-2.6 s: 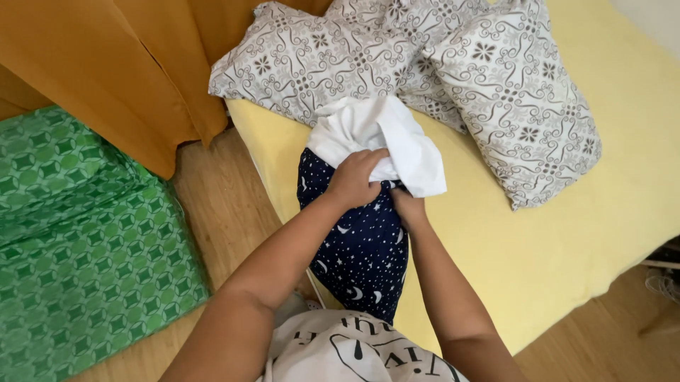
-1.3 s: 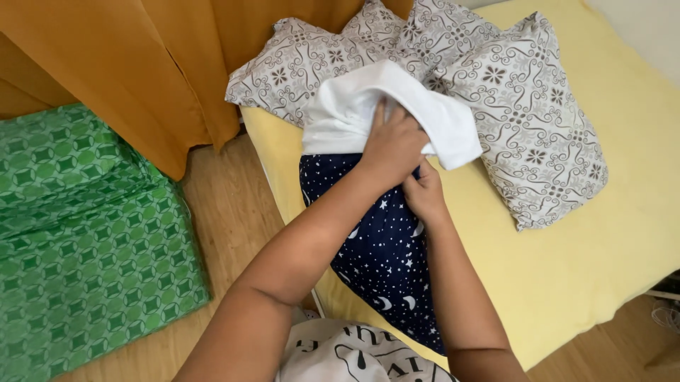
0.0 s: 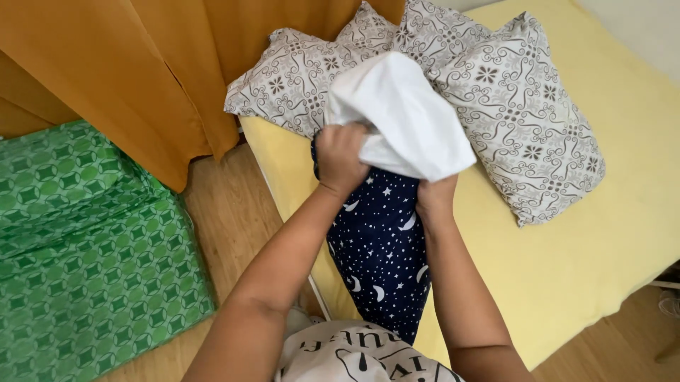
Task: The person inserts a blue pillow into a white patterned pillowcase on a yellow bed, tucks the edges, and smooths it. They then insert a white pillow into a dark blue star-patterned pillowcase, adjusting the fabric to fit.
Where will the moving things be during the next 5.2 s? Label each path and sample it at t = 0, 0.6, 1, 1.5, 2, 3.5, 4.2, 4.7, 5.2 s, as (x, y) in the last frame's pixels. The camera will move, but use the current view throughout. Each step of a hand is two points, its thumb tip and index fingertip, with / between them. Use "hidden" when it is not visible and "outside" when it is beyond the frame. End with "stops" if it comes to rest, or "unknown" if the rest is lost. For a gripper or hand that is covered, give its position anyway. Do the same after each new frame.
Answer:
navy moon-and-star pillow: (380, 225) (376, 236) (372, 248) (382, 204) (390, 198) (388, 224) (394, 238) (388, 242) (363, 280)
white pillowcase: (395, 117) (374, 136) (385, 147) (386, 85) (401, 76) (415, 112) (421, 136) (405, 143) (362, 202)
left hand: (374, 149)/(366, 129) (374, 161)/(376, 146) (400, 185)/(403, 173) (335, 120)/(328, 105) (320, 121)/(306, 105) (363, 170)/(364, 138) (353, 187)/(357, 172) (355, 177)/(357, 170) (333, 243)/(332, 229)
right hand: (421, 151)/(433, 136) (400, 182)/(425, 178) (381, 202)/(395, 186) (423, 158)/(431, 130) (447, 154)/(484, 114) (426, 142)/(437, 128) (458, 145)/(455, 133) (448, 158)/(443, 151) (396, 242)/(394, 247)

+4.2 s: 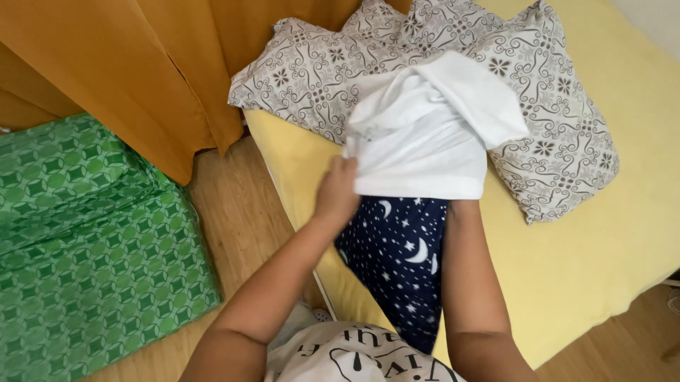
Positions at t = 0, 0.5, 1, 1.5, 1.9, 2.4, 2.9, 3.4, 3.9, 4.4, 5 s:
navy moon-and-star pillow: (398, 233) (392, 238) (366, 275) (356, 262) (388, 213) (393, 189) (368, 208) (345, 171) (359, 166) (377, 189) (416, 173)
white pillowcase: (427, 129) (410, 137) (366, 197) (359, 185) (370, 123) (409, 102) (364, 152) (411, 186) (417, 206) (431, 218) (341, 130)
left hand: (357, 182)/(361, 167) (359, 172)/(360, 165) (337, 238)/(336, 224) (311, 230)/(311, 226) (313, 191)/(313, 171) (308, 176)/(309, 173) (298, 202)/(309, 199) (288, 200)/(296, 201) (301, 197)/(308, 198) (310, 205)/(298, 190) (323, 188)/(319, 161)
right hand: (465, 139)/(461, 126) (453, 152)/(448, 144) (400, 237)/(398, 242) (394, 249)/(397, 238) (464, 174)/(459, 164) (460, 165)/(446, 155) (433, 183)/(417, 170) (392, 200)/(398, 196) (423, 206)/(412, 194) (441, 202)/(457, 196) (487, 152)/(478, 149)

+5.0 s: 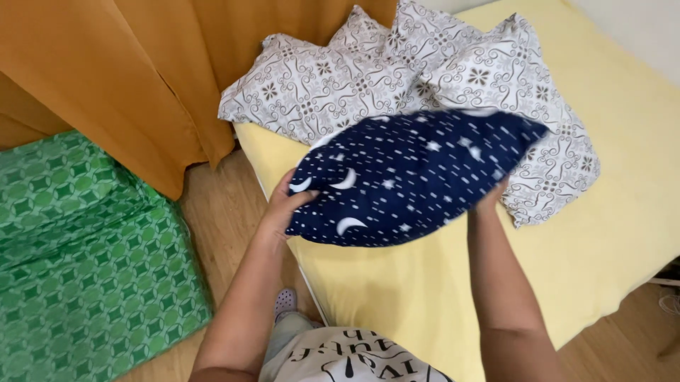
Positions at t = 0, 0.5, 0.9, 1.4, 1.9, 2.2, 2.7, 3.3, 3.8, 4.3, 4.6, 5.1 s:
navy moon-and-star pillow: (404, 175) (392, 207) (386, 212) (386, 187) (395, 205) (396, 207) (427, 166) (418, 175) (435, 88) (383, 246) (370, 274) (375, 272)
white pillowcase: (329, 136) (320, 145) (312, 153) (302, 163) (320, 171) (331, 167) (509, 107) (368, 243) (392, 186) (391, 178) (390, 199) (389, 189)
left hand: (314, 192)/(309, 167) (307, 212)/(309, 188) (306, 218)/(304, 195) (301, 209)/(296, 182) (312, 215)/(312, 188) (313, 225)/(316, 197) (323, 168)/(315, 152) (304, 137)/(312, 129) (292, 39)/(294, 30) (327, 224)/(329, 227) (317, 238)/(313, 235) (330, 230)/(333, 223)
right hand: (470, 152)/(463, 150) (462, 181)/(447, 180) (447, 182)/(438, 176) (458, 157)/(454, 145) (476, 154)/(466, 150) (490, 146)/(482, 143) (535, 117)/(531, 120) (494, 159)/(490, 148) (562, 75)/(562, 70) (450, 243)/(449, 245) (426, 276)/(427, 279) (417, 256)/(438, 239)

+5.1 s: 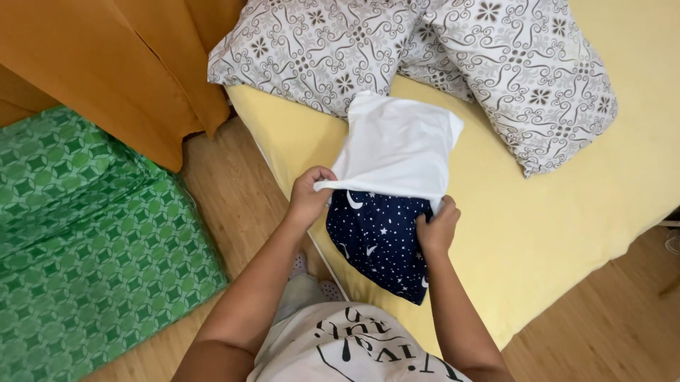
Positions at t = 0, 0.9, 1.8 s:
navy moon-and-star pillow: (380, 231) (294, 264) (319, 243)
white pillowcase: (395, 146) (351, 194) (324, 176)
left hand: (334, 189)/(337, 182) (268, 174)/(287, 170) (265, 190)/(274, 182)
right hand: (423, 215)/(446, 198) (313, 285)/(324, 269) (367, 205)/(366, 197)

